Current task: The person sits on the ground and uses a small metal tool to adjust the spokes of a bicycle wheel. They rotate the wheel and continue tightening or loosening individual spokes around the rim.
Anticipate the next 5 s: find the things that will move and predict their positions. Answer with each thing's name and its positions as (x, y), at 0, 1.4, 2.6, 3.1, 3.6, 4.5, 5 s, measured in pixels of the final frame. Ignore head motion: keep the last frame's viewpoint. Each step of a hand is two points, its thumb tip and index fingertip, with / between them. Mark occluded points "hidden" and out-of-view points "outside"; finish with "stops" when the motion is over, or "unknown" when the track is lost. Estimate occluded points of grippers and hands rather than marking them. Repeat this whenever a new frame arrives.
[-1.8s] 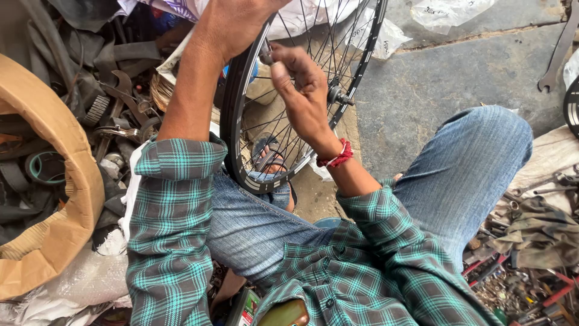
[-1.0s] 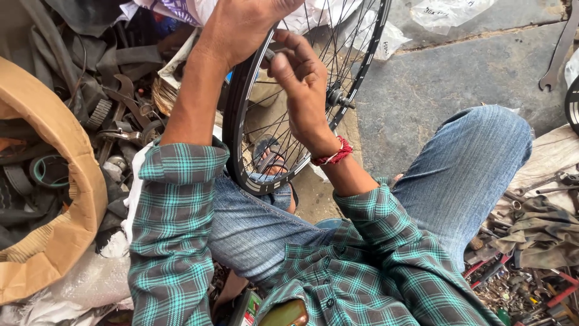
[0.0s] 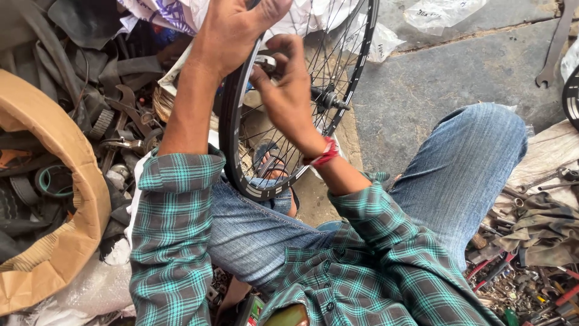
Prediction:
small round metal spoke wrench: (265, 62) (262, 65) (257, 89) stops
left hand: (273, 11)/outside (281, 6)/(284, 7) unknown
right hand: (246, 64)/(267, 40) (245, 74)/(271, 52) (264, 86)/(256, 78) (253, 106)/(259, 72) (250, 113)/(255, 87) (254, 100)/(277, 86) (259, 98)/(265, 78)

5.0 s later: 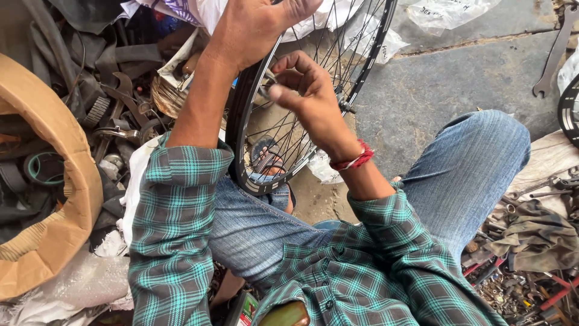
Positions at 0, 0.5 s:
left hand: (310, 9)/outside (303, 9)/(298, 6)
right hand: (269, 91)/(275, 72) (257, 79)/(274, 84)

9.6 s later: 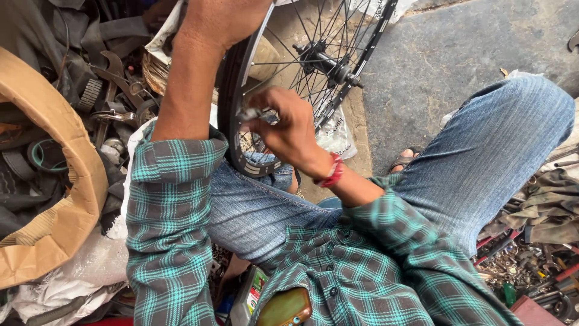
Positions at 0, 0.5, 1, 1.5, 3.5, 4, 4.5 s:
black spoked bicycle wheel: hidden hidden hidden (324, 66) (326, 51) (330, 51) (333, 49)
small round metal spoke wrench: (250, 115) (248, 119) (247, 121) (256, 97) (255, 111) (249, 108) (255, 118)
right hand: (246, 122)/(253, 109) (256, 129)/(258, 124) (252, 136)/(257, 131) (265, 109)/(269, 105) (261, 117)/(251, 106) (256, 119)/(245, 95) (265, 118)/(252, 102)

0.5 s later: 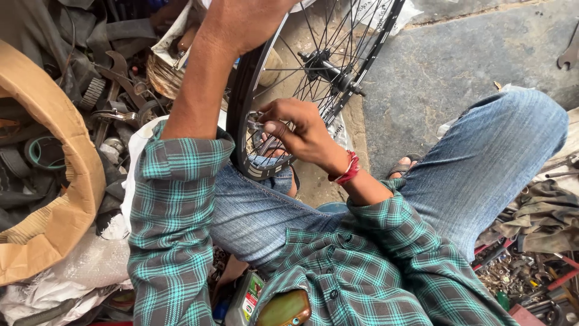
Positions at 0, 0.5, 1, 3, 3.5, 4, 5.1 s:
black spoked bicycle wheel: hidden hidden (332, 70) (332, 56) (336, 56) (341, 54) (399, 88)
small round metal spoke wrench: (255, 120) (253, 122) (265, 97) (261, 112) (255, 109) (261, 119) (424, 47)
right hand: (262, 129)/(265, 125) (258, 136)/(263, 131) (272, 110)/(276, 106) (268, 118)/(257, 107) (262, 120)/(252, 96) (270, 119)/(258, 103) (411, 61)/(410, 48)

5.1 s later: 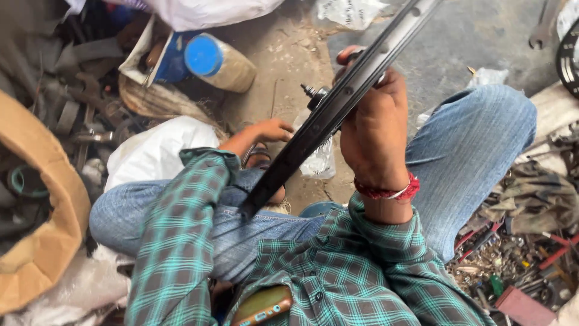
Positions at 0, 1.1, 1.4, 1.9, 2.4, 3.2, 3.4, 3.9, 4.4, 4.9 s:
black spoked bicycle wheel: (339, 98) (394, 67) (379, 64) (372, 68) (350, 75) (350, 72) (346, 75) (336, 75) (330, 75) (328, 69)
small round metal spoke wrench: (356, 56) (403, 39) (397, 53) (341, 51) (289, 50) (290, 45) (285, 48) (271, 44) stops
left hand: (293, 139)/(298, 131) (328, 103)/(334, 77) (332, 45)/(334, 21) (361, 55)/outside (308, 22)/outside (298, 28)/outside (294, 26)/outside (279, 18)/outside (273, 21)/outside (274, 18)/outside
right hand: (347, 71)/(343, 59) (387, 55)/(392, 41) (387, 56)/(381, 26) (316, 65)/(318, 31) (295, 56)/(300, 48) (280, 60)/(304, 36) (270, 61)/(289, 33) (283, 41)/(278, 51) (250, 45)/(285, 34) (283, 41)/(287, 27)

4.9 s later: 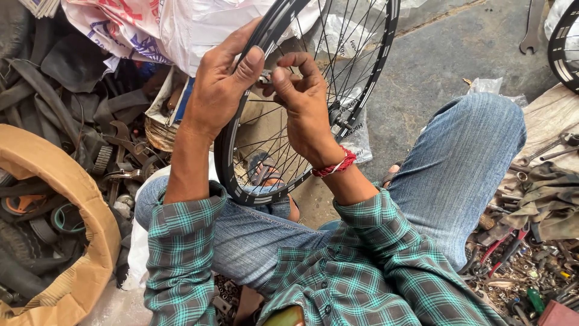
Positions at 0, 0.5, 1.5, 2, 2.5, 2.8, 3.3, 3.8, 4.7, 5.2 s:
small round metal spoke wrench: (266, 77) (265, 71) (302, 88) (277, 76) (275, 78) (269, 67) (285, 76) (276, 76) (269, 65) (284, 83)
left hand: (260, 58)/(266, 19) (259, 54)/(261, 20) (291, 76)/(280, 18) (273, 63)/(272, 15) (270, 65)/(270, 17) (261, 64)/(266, 16) (272, 70)/(278, 23) (271, 74)/(277, 25) (261, 58)/(263, 18) (268, 65)/(271, 20)
right hand: (274, 74)/(277, 62) (253, 83)/(264, 61) (286, 80)/(292, 68) (274, 82)/(275, 72) (267, 83)/(274, 82) (258, 85)/(270, 50) (268, 71)/(285, 67) (265, 68)/(272, 63) (251, 76)/(267, 56) (261, 72)/(279, 70)

